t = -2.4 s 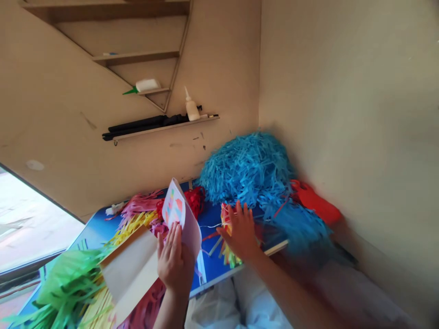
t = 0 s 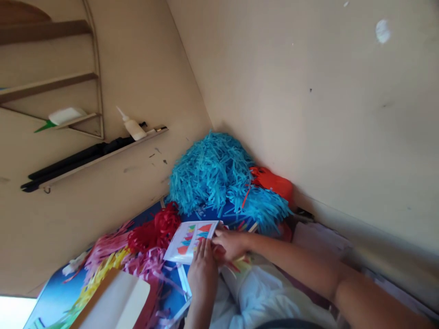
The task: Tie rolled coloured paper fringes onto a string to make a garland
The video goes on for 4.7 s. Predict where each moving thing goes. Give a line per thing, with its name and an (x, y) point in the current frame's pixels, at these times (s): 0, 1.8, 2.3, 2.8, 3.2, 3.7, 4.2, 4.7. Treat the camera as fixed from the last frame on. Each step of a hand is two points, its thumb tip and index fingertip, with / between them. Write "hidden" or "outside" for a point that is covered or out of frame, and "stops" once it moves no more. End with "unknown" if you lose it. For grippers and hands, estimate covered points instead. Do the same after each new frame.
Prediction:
white packet with garland picture: (193, 242) (204, 245) (213, 247) (220, 281) (204, 261) (201, 283) (203, 291) (201, 292)
multicoloured paper tassel bundle: (230, 256) hidden hidden hidden (199, 231) (191, 251) (194, 268) (198, 265)
left hand: (206, 254)/(209, 239) (218, 261)/(225, 244) (195, 234)/(194, 227) (212, 277)/(215, 255) (201, 279)/(197, 269) (176, 298)/(179, 279) (183, 292)/(189, 279) (174, 290)/(172, 281)
right hand: (216, 260)/(211, 247) (206, 236)/(207, 227) unknown

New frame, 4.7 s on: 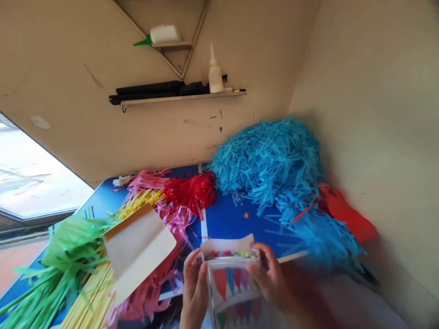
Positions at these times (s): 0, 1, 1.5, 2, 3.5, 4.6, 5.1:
white packet with garland picture: (233, 290) (235, 287) (235, 292) (238, 300) (230, 326) (265, 305) (268, 305)
left hand: (201, 263)/(198, 250) (208, 257)/(216, 248) (206, 263)/(209, 248) (215, 273)/(210, 260) (226, 303)/(228, 290) (253, 277)/(254, 260) (263, 285)/(264, 266)
right hand: (249, 265)/(251, 249) (251, 256)/(243, 244) (254, 256)/(245, 245) (254, 255)/(248, 249) (230, 299)/(228, 299) (265, 282)/(269, 291) (272, 291)/(267, 297)

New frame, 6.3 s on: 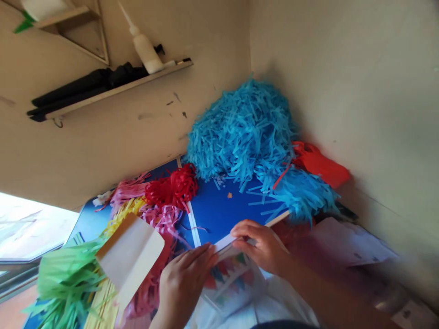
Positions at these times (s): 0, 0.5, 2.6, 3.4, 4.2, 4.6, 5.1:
brown paper backing sheet: (130, 255) (130, 255) (207, 266) (221, 296) (231, 289) (234, 277) (157, 180)
white packet with garland picture: (230, 277) (219, 272) hidden (145, 321) stops
small piece of clear tape: hidden hidden hidden hidden outside (202, 220) hidden
left hand: (213, 260)/(217, 251) (199, 244)/(202, 240) outside unknown
right hand: (235, 244)/(232, 240) (230, 225)/(229, 219) (190, 263)/(186, 238) (185, 311)/(176, 310) (200, 321)/(202, 324) (224, 283)/(209, 224) (256, 218)/(263, 179)

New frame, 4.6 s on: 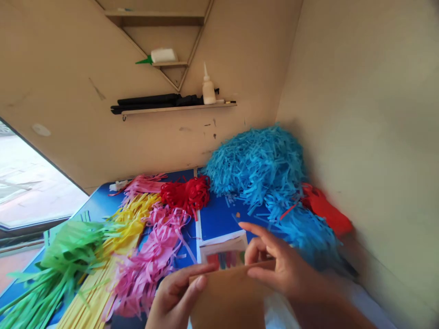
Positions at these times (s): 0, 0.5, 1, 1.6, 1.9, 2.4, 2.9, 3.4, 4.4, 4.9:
brown paper backing sheet: (228, 300) (174, 182) (189, 172) stops
white packet with garland picture: (224, 256) (224, 256) (237, 258) (254, 268) (257, 263) (275, 253) (264, 263) (263, 258) (270, 255) (273, 254)
small piece of clear tape: (235, 218) hidden hidden (260, 220) (250, 214) (258, 212) hidden hidden hidden hidden
left hand: (209, 279)/(214, 272) (150, 182)/(150, 176) (227, 253)/(225, 232) (215, 300)/(224, 287) (215, 293)/(224, 280) (221, 288)/(231, 274) (222, 289)/(234, 274) (224, 287)/(237, 275) (215, 285)/(236, 277) (220, 284)/(235, 268)
right hand: (247, 272)/(239, 223) (278, 228)/(285, 201) (241, 246)/(255, 211) (249, 290)/(263, 227) (246, 277)/(253, 217) (252, 270)/(255, 218) (258, 302)/(257, 299) (245, 284)/(251, 283) (246, 273)/(250, 271) (243, 275)/(247, 275)

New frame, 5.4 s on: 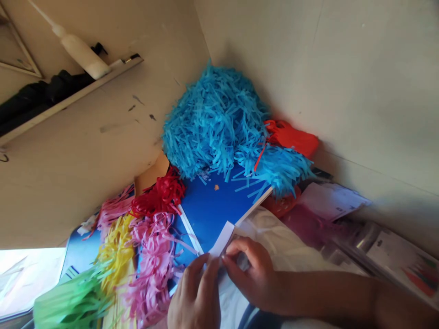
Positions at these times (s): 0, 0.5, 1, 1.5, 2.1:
white packet with garland picture: (219, 247) (225, 245) (229, 250) (223, 257) (221, 252)
left hand: (208, 274)/(214, 260) (206, 275)/(218, 251) (211, 276)/(219, 251) (205, 267)/(208, 249) (208, 242)/(211, 233)
right hand: (226, 259)/(226, 255) (232, 260)/(231, 261) (239, 258)/(241, 260) (223, 251)/(216, 233) (218, 244)/(215, 230)

